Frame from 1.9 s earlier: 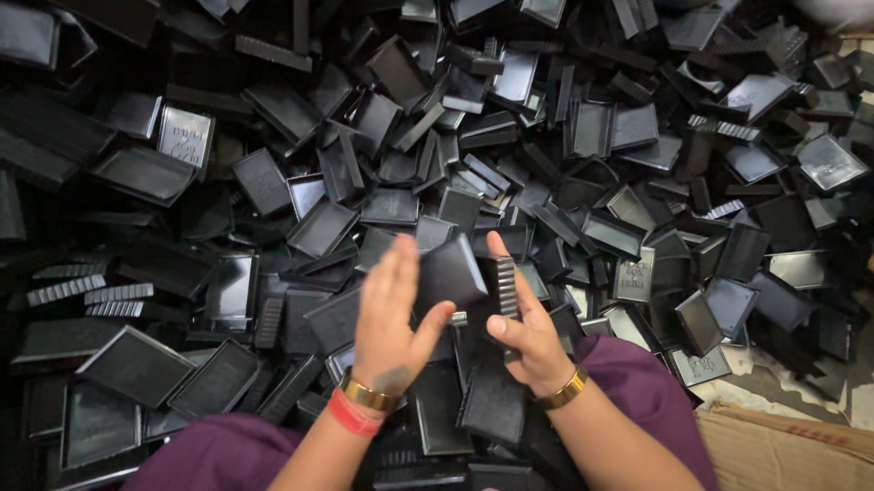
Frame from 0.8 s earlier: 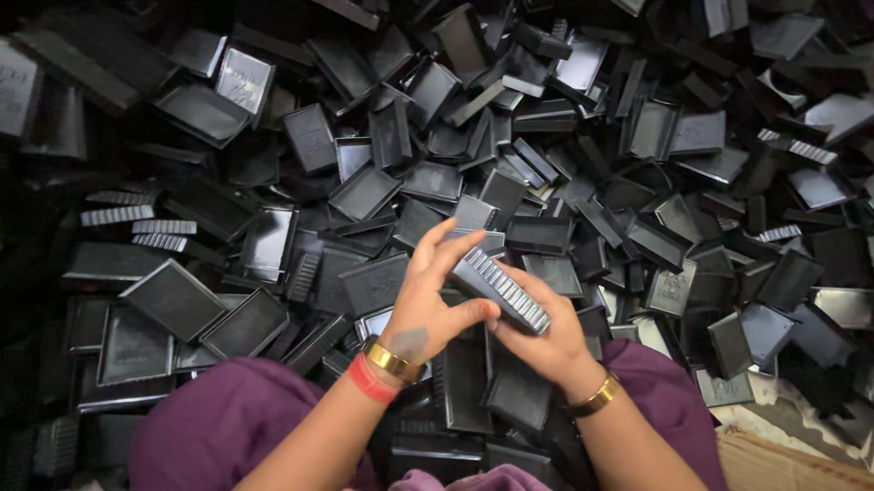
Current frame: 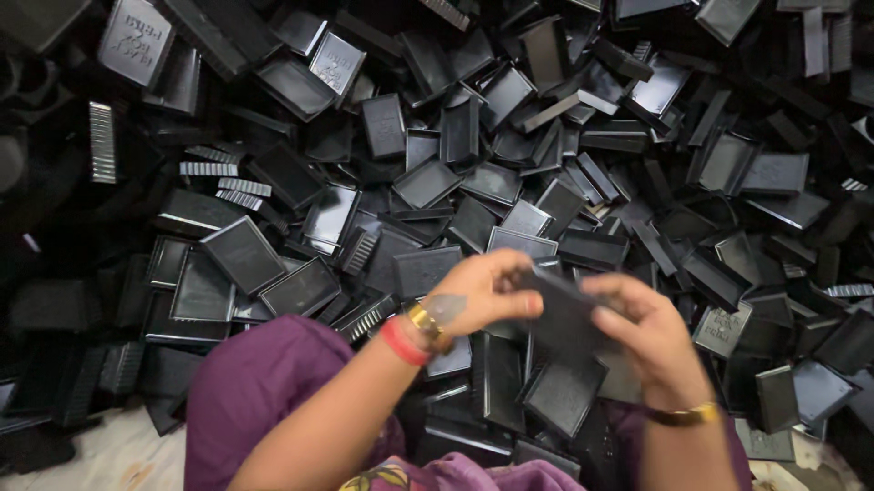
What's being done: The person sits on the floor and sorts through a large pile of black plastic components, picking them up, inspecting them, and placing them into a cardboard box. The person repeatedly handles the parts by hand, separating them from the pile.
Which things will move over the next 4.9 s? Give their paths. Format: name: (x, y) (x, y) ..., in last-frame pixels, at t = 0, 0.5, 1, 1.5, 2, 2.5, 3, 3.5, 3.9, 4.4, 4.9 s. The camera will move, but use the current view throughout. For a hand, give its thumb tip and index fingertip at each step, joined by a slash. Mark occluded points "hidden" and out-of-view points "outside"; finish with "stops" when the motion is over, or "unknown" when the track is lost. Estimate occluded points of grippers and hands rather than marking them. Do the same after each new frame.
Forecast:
black plastic case half: (563, 314) (456, 443) stops
ribbed black plastic case half: (571, 308) (456, 443) stops
black plastic case half: (426, 181) (426, 181) (426, 181) (431, 174) (596, 261) (588, 265) (577, 262) (564, 253) (541, 252) (530, 270) (548, 278)
ribbed black plastic case half: hidden hidden hidden hidden hidden hidden hidden hidden hidden (320, 203) (470, 241)
left hand: (541, 311)/(547, 280) (369, 238)/(360, 227) (421, 252)/(422, 235) (436, 229)/(427, 217) (273, 193)/(253, 147) (265, 162)/(249, 133) (268, 158)/(258, 146) (378, 196)/(354, 155) (334, 211)/(322, 207) (374, 216)/(332, 186) (459, 245)/(449, 186)
right hand: (604, 319)/(585, 290) (579, 291)/(561, 275) (567, 342)/(524, 304) (526, 340)/(545, 263) (582, 287)/(579, 244) (580, 291)/(572, 249) (569, 286)/(562, 249) (553, 273)/(552, 239) (560, 263)/(541, 235) (550, 285)/(533, 255) (570, 304)/(554, 263)

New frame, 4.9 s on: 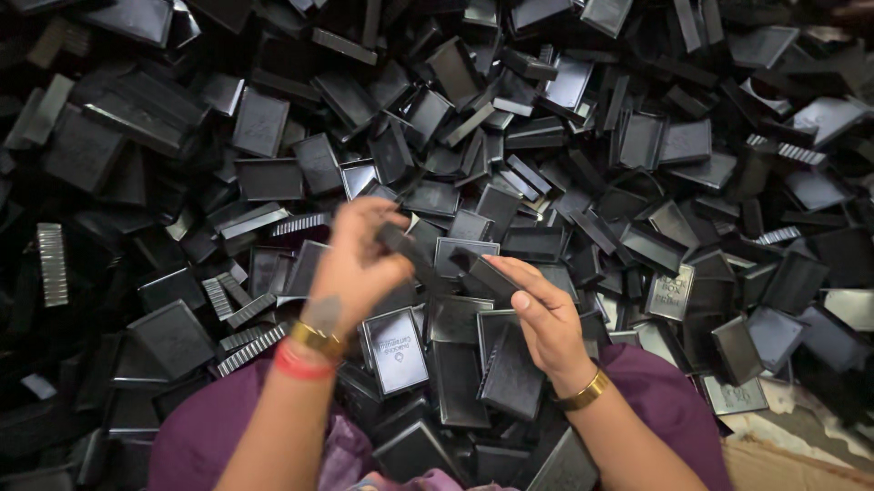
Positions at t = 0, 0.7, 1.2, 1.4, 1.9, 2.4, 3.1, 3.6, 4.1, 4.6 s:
black plastic case half: (489, 278) (503, 293) (514, 293) (571, 327) (537, 346) hidden hidden hidden hidden hidden
ribbed black plastic case half: (412, 258) (467, 284) (506, 298) (576, 330) (541, 344) hidden hidden hidden hidden hidden
ribbed black plastic case half: (300, 225) (300, 225) (300, 225) (300, 225) (300, 225) (300, 225) (308, 224) (311, 235) (459, 282) (469, 283)
black plastic case half: hidden hidden hidden hidden hidden hidden (532, 298) (515, 312) (508, 289) (512, 291)
left hand: (402, 264)/(384, 211) (464, 302)/(455, 232) (493, 308)/(486, 258) (546, 362)/(531, 308) (494, 353)/(491, 321) (335, 257)/(336, 245) (353, 249)/(336, 236) (325, 260)/(335, 229) (452, 303)/(443, 220) (475, 315)/(465, 223)
right hand: (514, 298)/(495, 263) (518, 305)/(502, 268) (564, 320)/(537, 268) (640, 272)/(602, 285) (567, 274)/(543, 305) (503, 323)/(493, 286) (538, 314)/(528, 276) (517, 334)/(521, 296) (533, 320)/(522, 278) (540, 326)/(524, 284)

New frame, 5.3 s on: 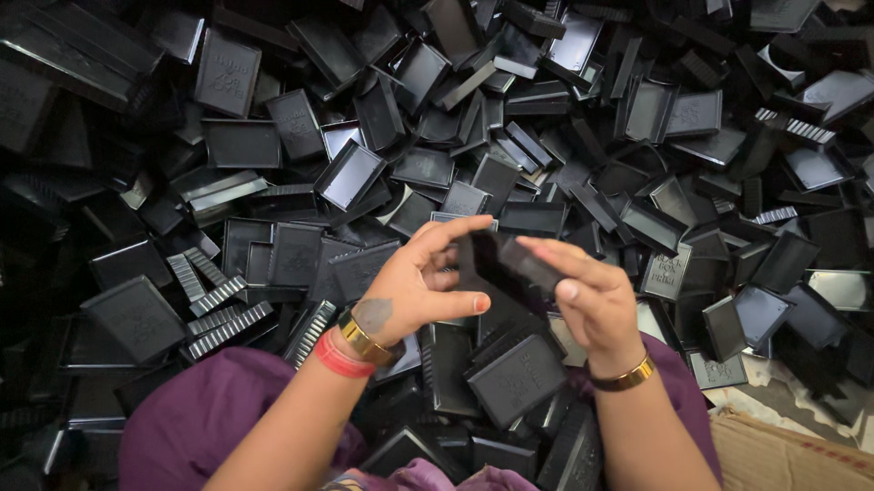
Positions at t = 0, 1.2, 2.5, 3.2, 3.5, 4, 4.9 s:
ribbed black plastic case half: (485, 273) (513, 284) (436, 295) (471, 378) hidden hidden hidden
black plastic case half: (533, 269) (531, 285) (442, 304) (471, 378) hidden hidden hidden
black plastic case half: hidden hidden hidden hidden (282, 209) (481, 272) (469, 250)
ribbed black plastic case half: hidden hidden hidden hidden (490, 270) (500, 277) (503, 256)
left hand: (486, 305)/(489, 221) (492, 332)/(498, 236) (388, 304)/(384, 261) (321, 226)/(298, 198) (312, 235)/(283, 219) (458, 282)/(450, 236) (443, 261)/(440, 212)
right hand: (559, 292)/(538, 256) (564, 321)/(548, 291) (529, 268)/(504, 267) (498, 234)/(473, 235) (459, 299)/(470, 262) (466, 322)/(499, 234) (488, 294)/(483, 235)

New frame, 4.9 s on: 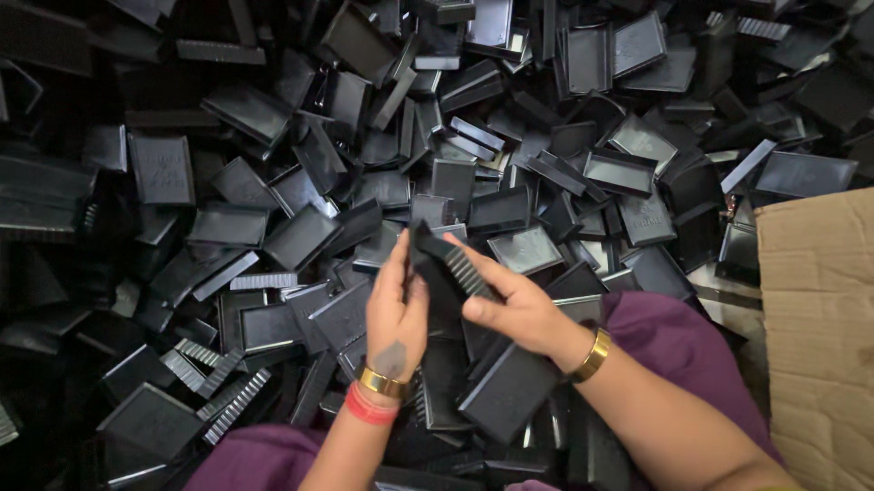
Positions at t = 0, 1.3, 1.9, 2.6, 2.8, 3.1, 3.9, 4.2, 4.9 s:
black plastic case half: (427, 273) (479, 440) stops
ribbed black plastic case half: (462, 269) (479, 440) stops
black plastic case half: hidden hidden hidden (361, 256) (368, 260) (388, 251) (435, 282) (449, 286) (482, 483)
black plastic case half: hidden hidden hidden (494, 253) (497, 251) (454, 261) (476, 266) (458, 280) (482, 483)
left hand: (423, 278)/(406, 232) (334, 249)/(320, 235) (376, 254)/(373, 256) (367, 279)/(334, 258) (384, 294)/(363, 273) (415, 289)/(364, 221) (464, 321)/(421, 226) (482, 303)/(431, 238) (318, 259)/(299, 237)
right hand: (470, 302)/(453, 242) (482, 265)/(459, 254) (476, 296)/(479, 211) (487, 269)/(504, 233) (479, 274)/(511, 240) (483, 296)/(468, 253) (511, 282)/(472, 254) (498, 295)/(467, 263) (544, 234)/(488, 268)

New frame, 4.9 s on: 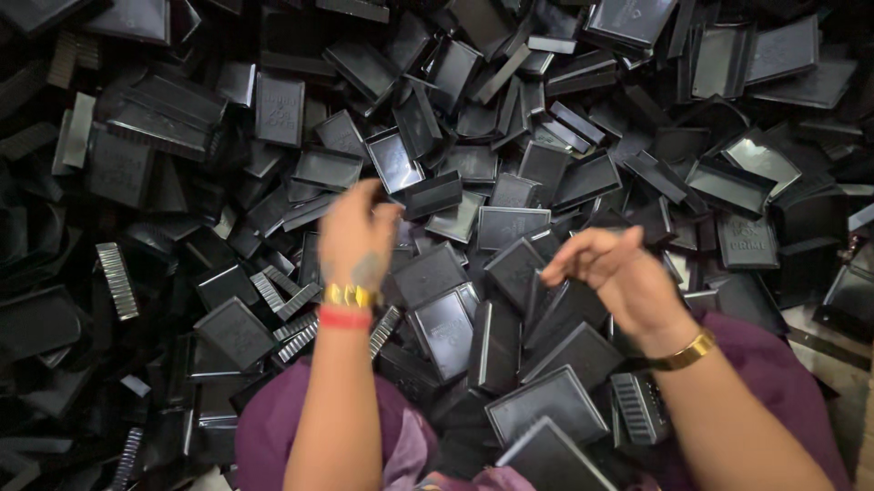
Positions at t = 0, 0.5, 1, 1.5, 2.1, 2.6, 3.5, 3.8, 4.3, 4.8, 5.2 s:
black plastic case half: (328, 168) (334, 162) (580, 257) (561, 243) (580, 242) (563, 250) (531, 279) (621, 429) stops
ribbed black plastic case half: hidden hidden hidden (421, 198) (425, 215) (541, 255) (528, 271) (621, 429) stops
black plastic case half: hidden hidden hidden hidden hidden (396, 213) (396, 213) (396, 213) (460, 211) (586, 232) (594, 228)
ribbed black plastic case half: hidden hidden hidden hidden hidden hidden (460, 215) (460, 215) (457, 216) (455, 217) (517, 233)
left hand: (399, 219)/(385, 196) (366, 196)/(354, 179) (578, 323)/(568, 270) (432, 230)/(422, 223) (389, 244)/(407, 209) (507, 284)/(502, 237) (512, 281)/(495, 236) (489, 282)/(489, 272) (472, 238)/(464, 226) (471, 250)/(445, 214) (509, 277)/(480, 219)
right hand: (637, 234)/(565, 259) (539, 290)/(522, 276) (551, 302)/(555, 208) (615, 258)/(565, 199) (626, 230)/(574, 188) (553, 288)/(561, 206) (526, 308)/(534, 252) (658, 238)/(590, 230) (544, 299)/(553, 224) (631, 227)/(568, 204) (617, 231)/(602, 186)

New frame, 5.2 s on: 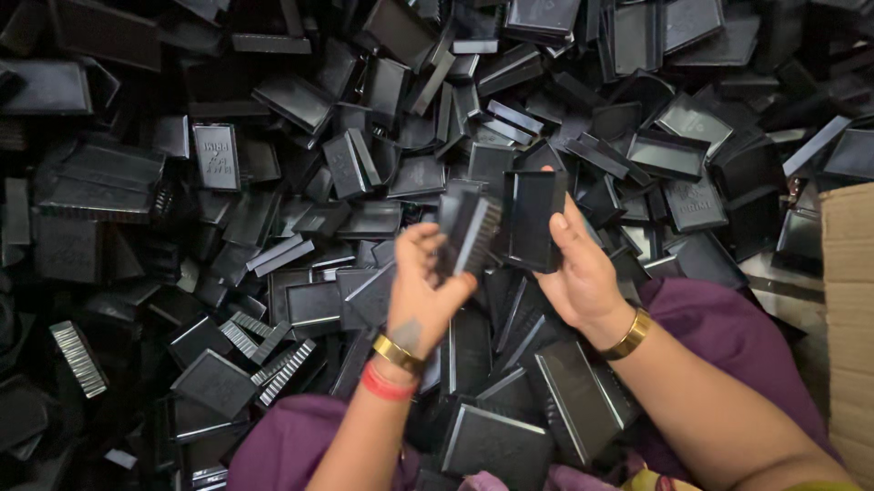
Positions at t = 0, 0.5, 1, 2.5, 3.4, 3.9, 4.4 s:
black plastic case half: (533, 220) (518, 234) (512, 227) (449, 274) (493, 279) (508, 257) (592, 422)
ribbed black plastic case half: hidden (323, 217) (473, 259) (430, 267) (484, 279) (507, 247) (592, 422)
left hand: (471, 278)/(434, 227) (362, 236)/(342, 205) (405, 249)/(422, 244) (351, 236)/(413, 220) (472, 285)/(472, 238) (480, 260)/(470, 233) (315, 276)/(295, 267)
right hand: (562, 216)/(543, 174) (552, 223)/(518, 200) (531, 239)/(508, 202) (480, 325)/(469, 229) (503, 309)/(484, 247) (554, 256)/(533, 223) (533, 287)/(481, 286)

